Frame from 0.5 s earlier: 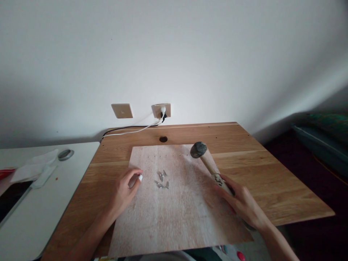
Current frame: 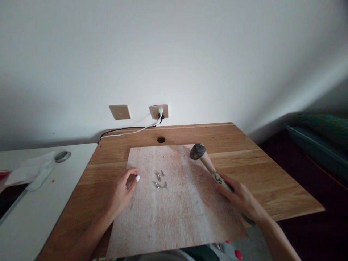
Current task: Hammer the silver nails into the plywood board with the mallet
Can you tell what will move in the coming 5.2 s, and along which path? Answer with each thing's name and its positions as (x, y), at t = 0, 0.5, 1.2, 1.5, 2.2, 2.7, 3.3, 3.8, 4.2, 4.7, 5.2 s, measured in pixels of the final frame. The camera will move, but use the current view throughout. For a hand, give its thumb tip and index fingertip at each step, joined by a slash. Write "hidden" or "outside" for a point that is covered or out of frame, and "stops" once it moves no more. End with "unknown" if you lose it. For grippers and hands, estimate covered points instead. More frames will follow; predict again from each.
rubber mallet with wooden handle: (212, 172) (212, 173) (215, 176) (215, 174) (219, 178) (219, 178) (218, 178) (216, 178) (216, 178) (216, 173) (214, 175)
silver nail: (136, 176) (136, 177) (142, 175) (176, 153) (193, 154) (188, 153) (189, 152) (190, 152) stops
left hand: (135, 177)/(138, 173) (135, 178)/(138, 173) (140, 176)/(146, 174) (176, 154)/(181, 156) (192, 155)/(196, 157) (187, 154)/(189, 155) (188, 153)/(189, 153) (189, 152)/(190, 155) (191, 155)/(193, 157) stops
right hand: (214, 183)/(210, 178) (214, 183)/(210, 176) (217, 187)/(213, 183) (216, 184)/(220, 191) (216, 187)/(216, 190) (215, 186)/(215, 190) (214, 185)/(215, 190) (213, 184)/(215, 189) (214, 185)/(215, 190) (214, 180)/(215, 181) (213, 181)/(214, 182)

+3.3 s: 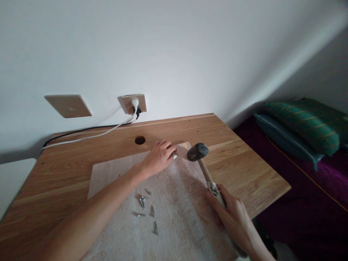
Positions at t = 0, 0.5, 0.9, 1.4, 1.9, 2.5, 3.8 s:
left hand: (174, 154)/(175, 154) (175, 154)/(176, 156) (177, 157)/(180, 159) (177, 158)/(182, 160) stops
right hand: (207, 192)/(207, 194) (207, 191)/(207, 193) (207, 192)/(206, 194) (207, 186)/(206, 184) (206, 188)/(205, 185) (213, 187)/(211, 187) (210, 191)/(207, 192)

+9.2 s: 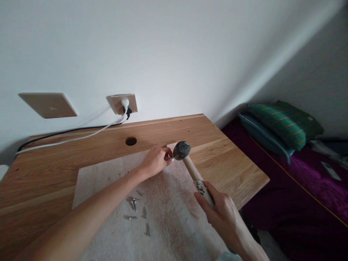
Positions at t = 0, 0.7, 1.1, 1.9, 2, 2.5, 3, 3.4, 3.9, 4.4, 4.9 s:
rubber mallet with wooden handle: (196, 179) (199, 180) (198, 179) (210, 178) (202, 178) (198, 181) (201, 178) (198, 179) (197, 179) (197, 181) (200, 181)
right hand: (196, 192)/(194, 191) (197, 192)/(196, 192) (196, 190)/(195, 190) (204, 187)/(200, 184) (200, 187)/(198, 187) (195, 191)/(197, 197) (197, 189)/(198, 194) (195, 190)/(197, 196) (195, 191)/(196, 195) (195, 191)/(196, 196) (196, 190)/(195, 188)

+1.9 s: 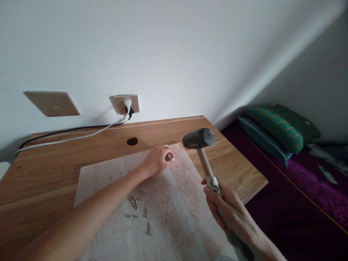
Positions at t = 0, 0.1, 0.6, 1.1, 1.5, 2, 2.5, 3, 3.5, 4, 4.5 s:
rubber mallet with wooden handle: (210, 178) (203, 179) (198, 181) (201, 178) (199, 180) (198, 179) (198, 181) (201, 181) (200, 181) (197, 180) (196, 181)
right hand: (205, 186)/(200, 184) (201, 187)/(198, 187) (196, 191)/(198, 197) (198, 189)/(198, 194) (196, 190)/(198, 196) (196, 191)/(197, 196) (196, 191)/(197, 196) (197, 190)/(196, 188) (195, 190)/(195, 192) (194, 191)/(195, 194) (193, 192)/(194, 195)

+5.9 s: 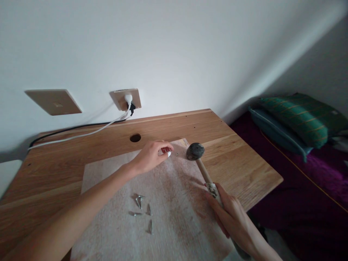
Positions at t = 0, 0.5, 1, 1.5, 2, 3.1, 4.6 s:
rubber mallet with wooden handle: (208, 181) (208, 182) (206, 181) (192, 180) (193, 180) (203, 195) (204, 194)
right hand: (205, 191)/(204, 195) (205, 191)/(204, 196) (203, 193)/(202, 189) (189, 194)/(190, 194) (188, 194)/(188, 192) (204, 215)/(202, 199) (201, 208)/(198, 201)

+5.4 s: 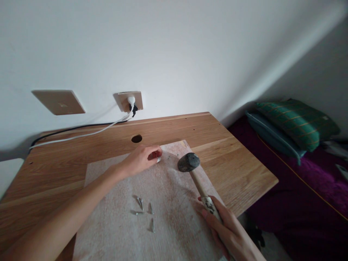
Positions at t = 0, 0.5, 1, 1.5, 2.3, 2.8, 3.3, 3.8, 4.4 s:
rubber mallet with wooden handle: (203, 194) (203, 195) (188, 182) (186, 183) (183, 185) (184, 184) (191, 192) (195, 196) (195, 197)
silver nail: (150, 208) (150, 208) (150, 208) (150, 208) (150, 208) (150, 208) (150, 208) (148, 181) (147, 160)
left hand: (157, 159)/(160, 159) (159, 160)/(161, 161) (159, 161)/(162, 156) (158, 162)/(163, 154) (156, 163)/(165, 153) (155, 162)/(164, 152) (155, 166)/(158, 155) (154, 210)/(158, 217) (147, 161)/(150, 163)
right hand: (201, 206)/(196, 201) (201, 207)/(196, 201) (186, 198)/(186, 190) unknown

